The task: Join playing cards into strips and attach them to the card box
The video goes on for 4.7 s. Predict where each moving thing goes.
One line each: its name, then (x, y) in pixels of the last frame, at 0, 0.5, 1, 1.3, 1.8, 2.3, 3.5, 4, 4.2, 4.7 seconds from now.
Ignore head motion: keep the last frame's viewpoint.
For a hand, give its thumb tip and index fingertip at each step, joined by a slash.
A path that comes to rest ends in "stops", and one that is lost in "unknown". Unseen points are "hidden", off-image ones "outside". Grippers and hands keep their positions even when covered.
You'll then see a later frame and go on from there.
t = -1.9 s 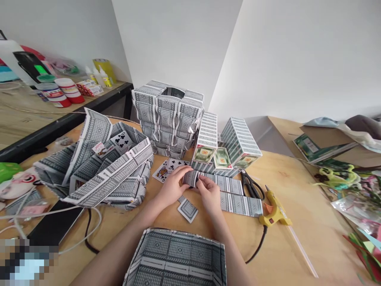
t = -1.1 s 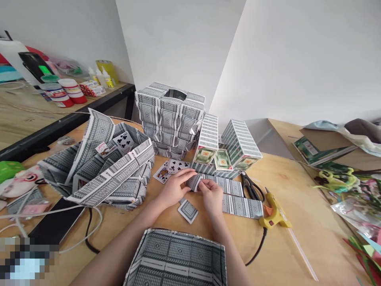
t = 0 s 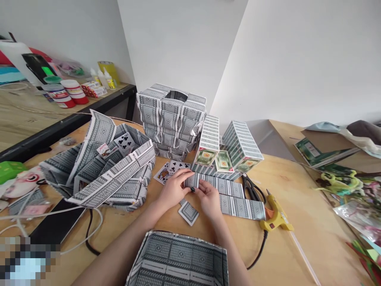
folded grey-backed playing card piece: (192, 182) (191, 184) (190, 186) (191, 191) (191, 191) (194, 188) (188, 187) (188, 187) (187, 187) (190, 181)
left hand: (187, 188)/(195, 175) (189, 179)/(191, 176) (190, 177)/(187, 184) (192, 179)/(187, 187) (191, 180)/(182, 190) (193, 182)/(186, 191) (192, 183)/(190, 184) (192, 183)/(192, 186) (192, 178)/(191, 184) (180, 177)/(184, 167)
right hand: (194, 188)/(193, 179) (193, 188)/(192, 183) (194, 188)/(193, 187) (190, 193)/(194, 186) (192, 188)/(196, 189) (200, 182)/(201, 188) (187, 194)/(190, 193) (189, 192)/(190, 201) (188, 191)/(189, 201) (197, 183)/(198, 189)

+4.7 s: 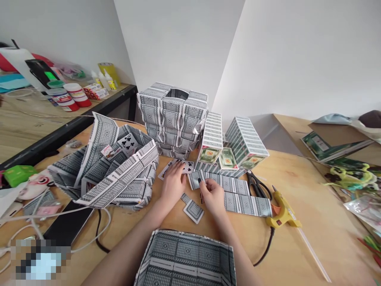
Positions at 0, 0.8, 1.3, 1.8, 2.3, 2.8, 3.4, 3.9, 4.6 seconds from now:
seven of clubs playing card: (185, 166) (184, 166) (187, 167) (196, 177) (198, 178) (199, 178) stops
black-suited number playing card: hidden hidden hidden (181, 163) (181, 163) (183, 162) (191, 165) (201, 170) (195, 175)
left hand: (184, 175)/(187, 165) (183, 172)/(185, 170) (183, 173)/(188, 173) (187, 178)/(194, 168) (181, 178)/(189, 166) (180, 175)/(187, 169) (184, 174)/(189, 176) (191, 181)/(198, 188) (192, 175)/(194, 176)
right hand: (201, 181)/(202, 187) (201, 182)/(197, 178) (207, 176)/(199, 178) (206, 177)/(206, 177) (207, 178)/(208, 179) (207, 178)/(208, 179) (207, 176)/(206, 176) (206, 178)/(203, 180) (206, 177)/(203, 184)

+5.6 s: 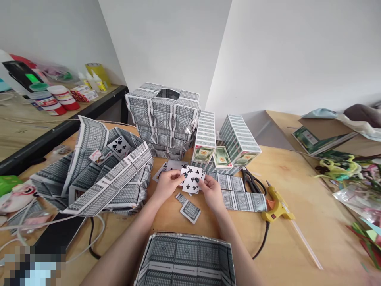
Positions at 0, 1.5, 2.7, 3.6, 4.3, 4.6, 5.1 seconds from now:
black-suited number playing card: (184, 176) (201, 176) (199, 180) stops
left hand: (185, 177)/(186, 179) (191, 181)/(187, 180) (188, 177)/(188, 181) stops

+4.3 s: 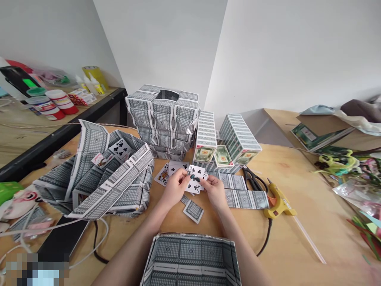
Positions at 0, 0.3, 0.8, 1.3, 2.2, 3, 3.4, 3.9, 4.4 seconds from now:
left hand: (191, 177)/(189, 180) (191, 178)/(191, 179) (190, 178)/(189, 184) (188, 177)/(187, 181) (193, 183)/(192, 187) stops

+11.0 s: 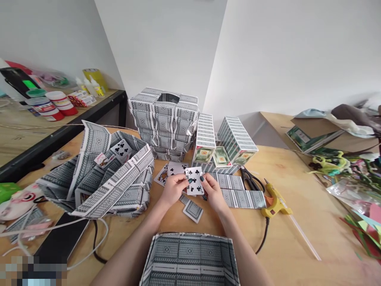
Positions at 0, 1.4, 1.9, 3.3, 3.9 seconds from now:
left hand: (190, 181)/(186, 189) (191, 181)/(187, 190) (191, 180)/(192, 174) (190, 180)/(192, 171) (190, 180)/(193, 170)
right hand: (202, 179)/(202, 185) (202, 178)/(200, 183) (202, 179)/(200, 178) stops

